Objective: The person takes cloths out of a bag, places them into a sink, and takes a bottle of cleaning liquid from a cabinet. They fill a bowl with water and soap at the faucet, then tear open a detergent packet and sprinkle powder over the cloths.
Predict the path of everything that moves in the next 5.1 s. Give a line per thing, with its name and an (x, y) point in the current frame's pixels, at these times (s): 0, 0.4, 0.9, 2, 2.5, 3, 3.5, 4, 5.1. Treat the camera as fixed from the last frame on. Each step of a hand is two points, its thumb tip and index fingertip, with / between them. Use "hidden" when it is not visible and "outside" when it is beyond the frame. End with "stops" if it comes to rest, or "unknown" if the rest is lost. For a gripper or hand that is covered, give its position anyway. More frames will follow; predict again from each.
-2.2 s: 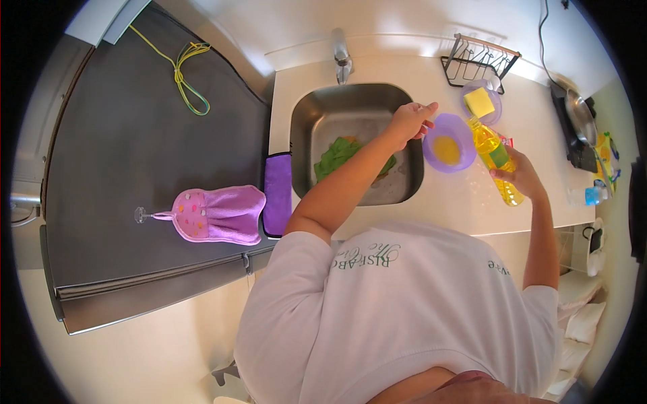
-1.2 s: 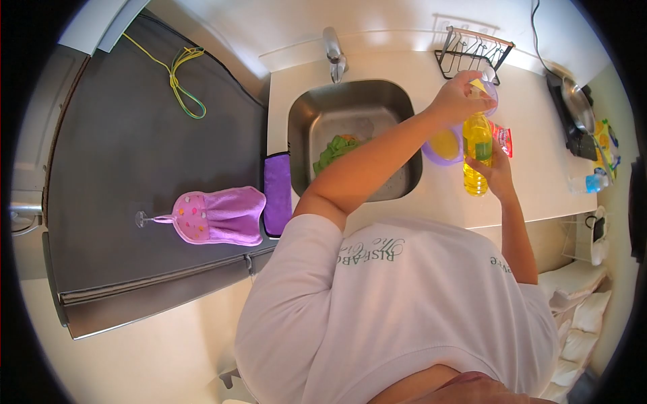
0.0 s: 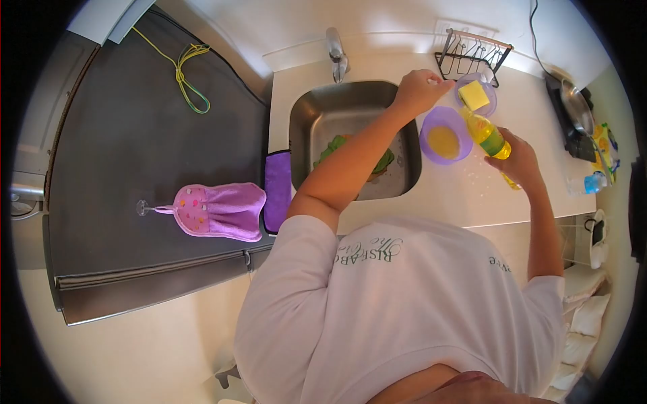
bottle of yellow dish liquid: (490, 142) (484, 143) (475, 132) (489, 141) (483, 147) (473, 143) (473, 172) (438, 290) (384, 203)
white cabinet door: hidden hidden hidden hidden hidden hidden (304, 269) (304, 269) (317, 280)
small pale bottle cap: (433, 81) (425, 92) (421, 96) hidden (463, 94) (461, 81) (460, 99) (417, 209) hidden
left hand: (454, 90)/(440, 84) (442, 98)/(432, 91) (436, 100)/(429, 96) (449, 91)/(442, 99) (471, 105)/(464, 97) (469, 88)/(436, 61) (470, 104)/(459, 108) (430, 251)/(414, 237) (327, 318)/(321, 313)
right hand: (492, 160)/(496, 131) (498, 162)/(500, 145) (496, 147)/(495, 131) (487, 159)/(489, 140) (474, 158)/(478, 139) (462, 147)/(463, 129) (471, 170)/(455, 141) (428, 271)/(410, 239) (395, 187)/(403, 179)

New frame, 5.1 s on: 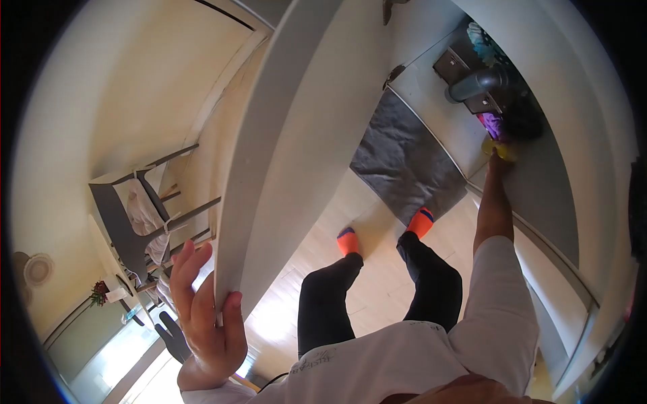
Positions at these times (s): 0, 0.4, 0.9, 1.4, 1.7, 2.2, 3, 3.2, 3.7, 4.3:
bottle of yellow dish liquid: (496, 148) (593, 227) hidden hidden hidden hidden hidden hidden hidden hidden
white cabinet door: (298, 151) (413, 261) (605, 312) hidden hidden hidden hidden hidden hidden hidden
left hand: (230, 291)/(223, 263) (346, 360)/(317, 321) (544, 322)/(592, 267) unknown
right hand: (496, 145)/(512, 151) (442, 244)/(450, 224) unknown

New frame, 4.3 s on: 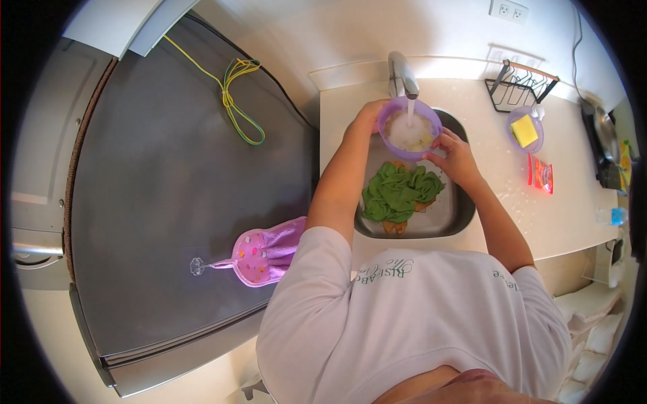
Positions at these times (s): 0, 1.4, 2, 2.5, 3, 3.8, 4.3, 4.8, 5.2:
purple plastic bowl: (409, 128) (411, 127) (425, 147) (388, 162) (373, 174) (399, 169) (462, 159) (483, 161) (488, 172)
purple dispenser lid with yellow sponge: (525, 131) (525, 131) (525, 131) (525, 131) (525, 131) (525, 131) (525, 129) (524, 124) (504, 148)
left hand: (399, 101)/(406, 106) (401, 103)/(407, 107) (404, 136)/(412, 139) (366, 156)/(373, 152) (351, 171)/(358, 166) (376, 168)/(383, 165) (443, 155)/(444, 154) (468, 155)/(467, 149) (470, 137)/(477, 146)

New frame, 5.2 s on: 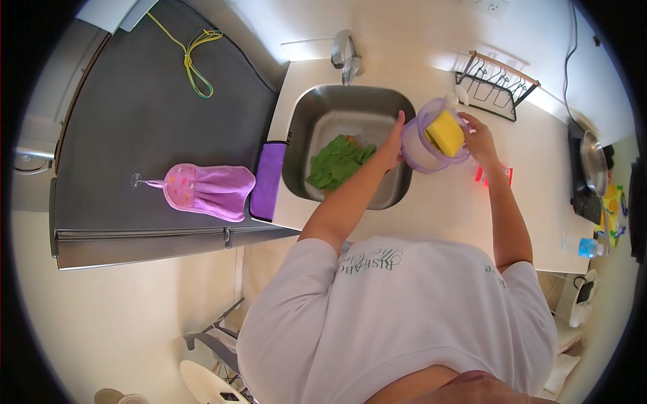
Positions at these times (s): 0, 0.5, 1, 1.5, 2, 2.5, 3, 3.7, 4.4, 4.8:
purple plastic bowl: (423, 153) (428, 158) (430, 158) (430, 157) (415, 132) (390, 77) stops
purple dispenser lid with yellow sponge: (445, 132) (429, 142) (431, 143) (431, 143) (415, 118) (387, 64) stops
red detergent powder packet: (485, 176) (485, 176) (485, 176) (485, 176) (485, 176) (485, 176) (485, 176) (431, 152) (364, 124) (354, 125)
left hand: (402, 113)/(419, 127) (414, 117)/(424, 127) (416, 119)/(418, 126) (415, 126)/(414, 135) (394, 101)/(397, 112) (351, 126)/(353, 131) (398, 147)/(399, 150) (406, 155)/(406, 152) (336, 123)/(341, 120) (329, 123)/(334, 119)
right hand: (459, 126)/(458, 115) (448, 130)/(450, 121) (449, 130)/(451, 121) (449, 134)/(452, 134) (434, 111)/(431, 116) (404, 59)/(407, 72) (512, 157)/(524, 158) (454, 154)/(452, 151) (391, 151)/(396, 130) (388, 128)/(382, 123)

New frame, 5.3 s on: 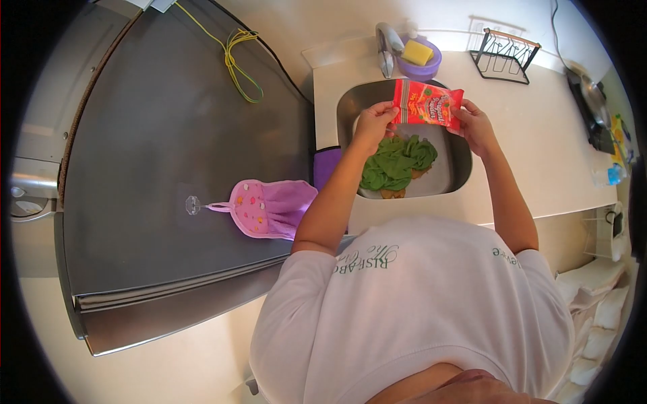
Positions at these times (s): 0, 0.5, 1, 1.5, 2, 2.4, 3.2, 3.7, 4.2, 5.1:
red detergent powder packet: (428, 105) (423, 108) (417, 109) (420, 111) (436, 113) (443, 125) (426, 111) (420, 115) (419, 117) (426, 124)
left hand: (397, 109)/(398, 106) (391, 92)/(394, 94) (378, 91)/(384, 92) (381, 90)/(384, 91) (424, 96)/(425, 100) (427, 112)/(423, 115) (404, 115)/(402, 114) (397, 120)/(398, 120) (396, 124)/(396, 124) (406, 131)/(405, 133)
right hand: (455, 105)/(450, 101) (453, 99)/(445, 99) (452, 99)/(444, 96) (451, 105)/(447, 103) (444, 116)/(416, 135) (452, 113)/(434, 117) (442, 111)/(433, 95) (435, 111)/(428, 99) (435, 113)/(427, 101) (440, 119)/(432, 109)

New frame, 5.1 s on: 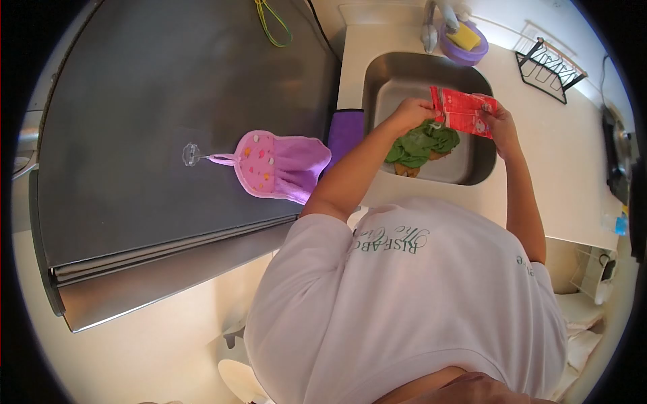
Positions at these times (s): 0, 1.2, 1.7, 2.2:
red detergent powder packet: (464, 111) (442, 114) (472, 113) (478, 109)
left hand: (439, 111)/(437, 113) (417, 119)/(414, 119) (444, 110)/(443, 110) (455, 98)/(452, 98)
right hand: (479, 110)/(473, 97) (457, 113)/(453, 102) (487, 116)/(485, 104) (490, 117)/(490, 105)

